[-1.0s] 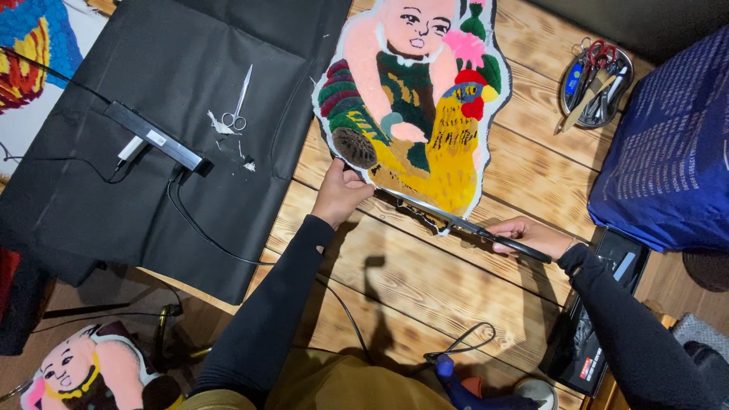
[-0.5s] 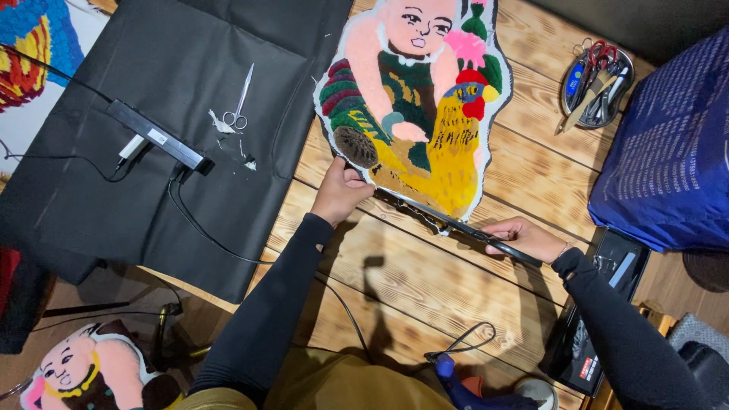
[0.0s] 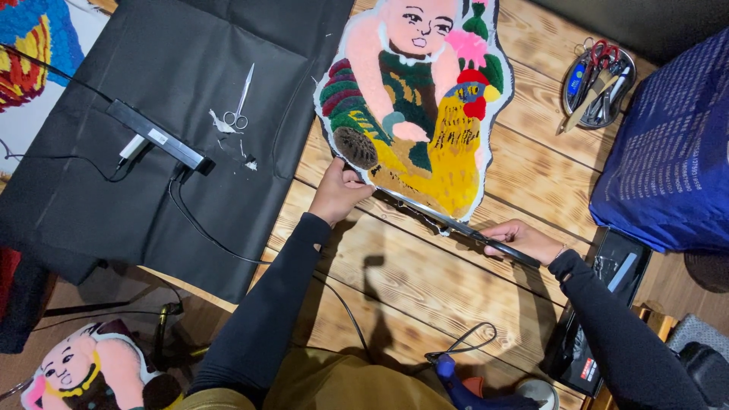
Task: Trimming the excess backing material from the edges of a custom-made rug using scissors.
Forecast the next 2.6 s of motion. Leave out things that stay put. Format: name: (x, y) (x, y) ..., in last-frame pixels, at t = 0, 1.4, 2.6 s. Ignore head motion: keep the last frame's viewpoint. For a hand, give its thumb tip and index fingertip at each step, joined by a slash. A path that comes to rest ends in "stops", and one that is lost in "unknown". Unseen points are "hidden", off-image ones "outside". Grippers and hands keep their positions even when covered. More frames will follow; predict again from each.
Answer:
large black-handled scissors: (465, 230) (469, 230) (455, 244)
right hand: (486, 251)/(474, 239) (488, 249)/(474, 238) (472, 269)/(457, 263)

